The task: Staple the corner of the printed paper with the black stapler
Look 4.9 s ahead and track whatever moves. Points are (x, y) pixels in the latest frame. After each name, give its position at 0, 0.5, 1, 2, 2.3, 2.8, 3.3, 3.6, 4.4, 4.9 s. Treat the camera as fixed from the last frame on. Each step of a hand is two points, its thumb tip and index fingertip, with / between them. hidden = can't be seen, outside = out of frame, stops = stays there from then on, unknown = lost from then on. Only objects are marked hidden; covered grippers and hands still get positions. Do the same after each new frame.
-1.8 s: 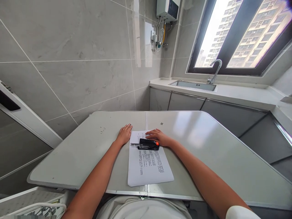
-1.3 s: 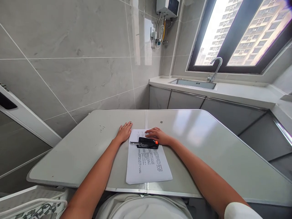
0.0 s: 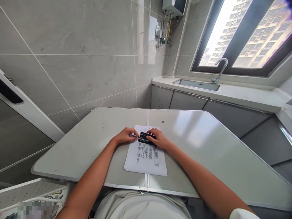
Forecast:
black stapler: (148, 138) (147, 138) (148, 138) (147, 138) (148, 138) (148, 138) (147, 138) (147, 138) (145, 140) (167, 141)
printed paper: (146, 151) (144, 150) (144, 150) (144, 150) (144, 150) (144, 150) (144, 150) (144, 150) (143, 151) (168, 151)
left hand: (137, 138)/(138, 137) (138, 136)/(138, 135) (138, 136)/(140, 136) (139, 135)/(139, 135) (138, 131)/(138, 131) (139, 135)/(139, 133) (137, 137)/(138, 135) (134, 137)/(134, 135) (138, 139)/(137, 136) (137, 133)/(136, 135)
right hand: (147, 136)/(147, 135) (147, 135)/(148, 140) (147, 135)/(150, 141) (147, 136)/(150, 141) (147, 136)/(150, 141) (147, 136)/(150, 141) (147, 136)/(150, 141) (147, 135)/(150, 141) (142, 142)/(142, 139) (168, 148)/(165, 142)

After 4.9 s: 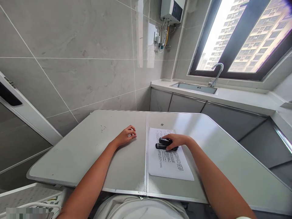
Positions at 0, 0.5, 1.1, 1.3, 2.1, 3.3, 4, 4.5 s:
black stapler: (167, 144) (168, 145) (168, 145) (166, 145) (148, 147) (164, 134) stops
printed paper: (167, 154) (169, 154) (169, 154) (169, 154) (150, 159) (146, 161) (146, 164) (147, 165)
left hand: (137, 136)/(136, 138) (132, 133)/(133, 131) (129, 132)/(131, 129) (130, 133)/(131, 129) (141, 140)/(143, 134) (144, 145)/(146, 139) (144, 147)/(149, 140) (145, 148)/(148, 140)
right hand: (168, 151)/(164, 145) (166, 127)/(170, 131) (165, 128)/(166, 133) (166, 150)/(161, 145) (144, 154)/(141, 144) (159, 137)/(161, 135) (160, 127)/(166, 135) (159, 129)/(164, 136)

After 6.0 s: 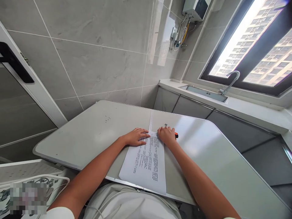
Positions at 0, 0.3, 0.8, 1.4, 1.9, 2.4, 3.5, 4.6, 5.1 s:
black stapler: (168, 134) (168, 134) (169, 130) (147, 139) (166, 144) (167, 145) (158, 145) (133, 135) (133, 134)
printed paper: (145, 160) (145, 160) (145, 151) (142, 152) (161, 155) (161, 156) (149, 157) (124, 145) (124, 145)
left hand: (146, 144)/(151, 138) (146, 144)/(151, 137) (143, 137)/(146, 131) (138, 132)/(144, 130) (140, 133)/(143, 128) (140, 133)/(143, 129) (140, 140)/(144, 137) (122, 131)/(124, 124) (121, 131)/(124, 125)
right hand: (160, 129)/(162, 133) (158, 130)/(159, 133) (166, 130)/(170, 131) (147, 143)/(146, 140) (167, 147)/(168, 145) (164, 128)/(167, 122) (155, 131)/(155, 124) (132, 123)/(136, 118) (144, 123)/(144, 123)

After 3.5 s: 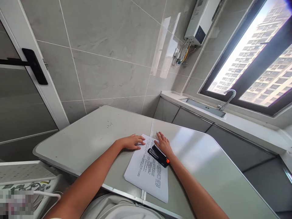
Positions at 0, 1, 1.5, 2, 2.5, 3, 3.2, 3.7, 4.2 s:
black stapler: (158, 156) (135, 142) stops
printed paper: (149, 167) (125, 152) stops
left hand: (141, 148)/(146, 146) (123, 137)/(126, 131) (122, 137)/(126, 131) (127, 131)/(127, 131) (128, 132)/(127, 133) (128, 132)/(128, 132) (128, 131)/(130, 129) (129, 130)/(132, 128) (130, 128)/(130, 128)
right hand: (156, 141)/(156, 134) (134, 130)/(138, 125) (146, 131)/(145, 131) (167, 141)/(167, 145) (166, 140)/(166, 145) (167, 141)/(167, 145) (166, 141)/(167, 145) (166, 141)/(166, 145) (160, 141)/(161, 144)

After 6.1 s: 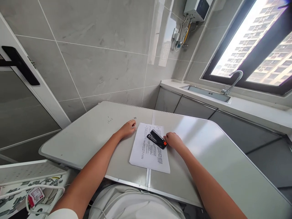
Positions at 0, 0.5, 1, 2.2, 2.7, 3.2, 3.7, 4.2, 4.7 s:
black stapler: (157, 139) (155, 136) (152, 136) (150, 135) (150, 135) (153, 132) (154, 139) (153, 138) (156, 141)
left hand: (136, 129)/(136, 129) (143, 140)/(144, 136) (144, 139)/(143, 137) (144, 139)/(141, 137) (141, 123)/(144, 126) (139, 125)/(139, 125) (145, 132)/(145, 132) (148, 140)/(144, 136) (140, 131)/(142, 128)
right hand: (165, 136)/(167, 141) (157, 140)/(159, 139) (157, 141)/(158, 137) (152, 139)/(152, 133) (154, 138)/(148, 137) (157, 135)/(154, 131) (152, 140)/(155, 137) (147, 141)/(144, 138) (165, 128)/(164, 128)

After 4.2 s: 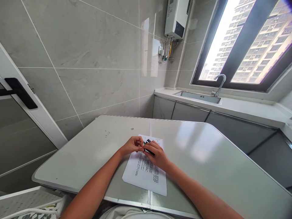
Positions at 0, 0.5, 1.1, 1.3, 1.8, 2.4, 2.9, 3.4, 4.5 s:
left hand: (145, 150)/(141, 147) (138, 141)/(140, 139) (140, 150)/(142, 142) (139, 144)/(140, 140) (134, 136)/(134, 130) (130, 139)/(134, 139) (136, 139)/(138, 141) (139, 140)/(142, 139) (145, 145)/(146, 144)
right hand: (145, 152)/(142, 149) (162, 136)/(161, 136) (172, 136)/(171, 136) (171, 137)/(170, 137) (171, 138)/(168, 137) (171, 138)/(168, 138) (169, 137)/(167, 137) (151, 151)/(153, 149) (152, 151)/(154, 150)

